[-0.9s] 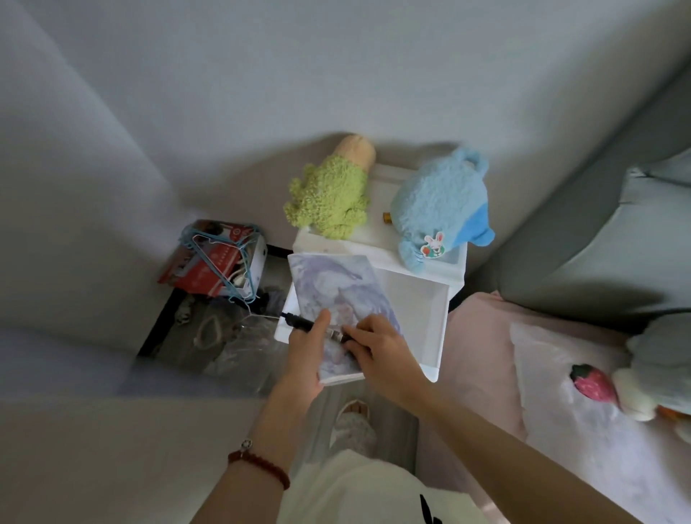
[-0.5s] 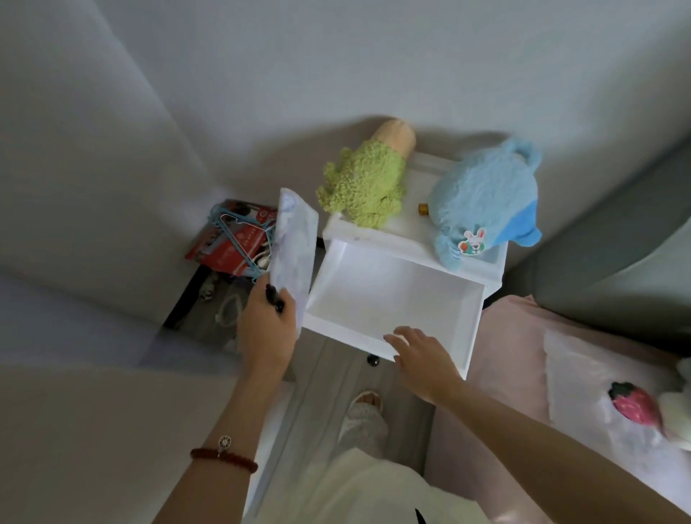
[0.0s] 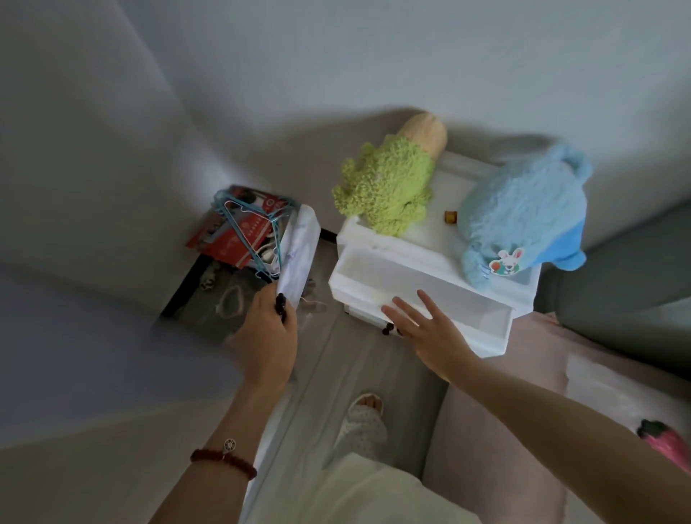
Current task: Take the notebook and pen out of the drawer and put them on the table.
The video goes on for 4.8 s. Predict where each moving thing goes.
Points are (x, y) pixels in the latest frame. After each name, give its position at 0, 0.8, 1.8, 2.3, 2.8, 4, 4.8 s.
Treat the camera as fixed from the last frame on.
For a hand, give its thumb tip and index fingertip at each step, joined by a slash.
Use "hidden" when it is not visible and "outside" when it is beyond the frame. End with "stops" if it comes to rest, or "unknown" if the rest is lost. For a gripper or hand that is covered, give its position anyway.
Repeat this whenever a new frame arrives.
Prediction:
purple illustrated notebook: (299, 255) (344, 394) hidden hidden hidden hidden hidden
black pen: (281, 307) (293, 447) hidden hidden hidden hidden hidden
white nightstand drawer: (421, 301) (444, 336) hidden hidden hidden hidden hidden
left hand: (281, 298)/(280, 293) (307, 437)/(306, 412) unknown
right hand: (416, 346)/(399, 327) (362, 367)/(359, 330) unknown

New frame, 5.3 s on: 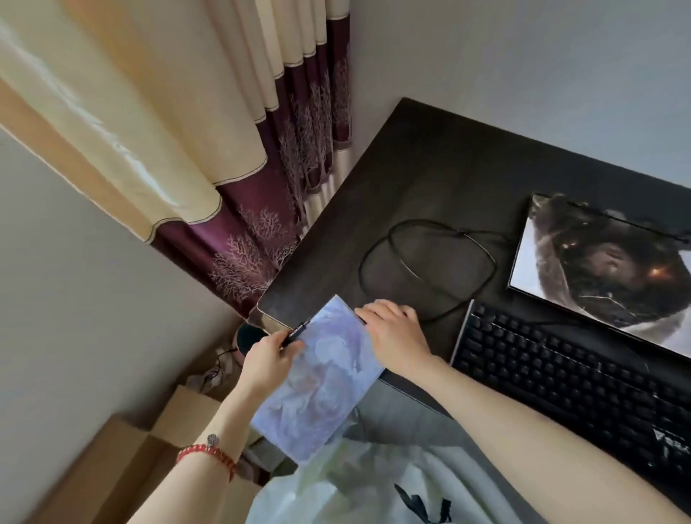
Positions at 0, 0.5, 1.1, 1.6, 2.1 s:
purple illustrated notebook: (318, 378) (358, 305) (359, 283) (360, 286) (353, 289)
black pen: (293, 335) (326, 266) (373, 276) (406, 308) (388, 314)
looped black cable: (426, 265) (435, 209) (439, 227) (439, 233) (438, 238)
left hand: (297, 341)/(294, 351) (330, 270)/(322, 281) (378, 280)/(366, 288) (382, 289)/(374, 267) (363, 310)/(351, 272)
right hand: (371, 328)/(357, 309) (445, 270)/(418, 238) (392, 264)/(390, 258) (435, 270)/(431, 275) (404, 294)/(404, 285)

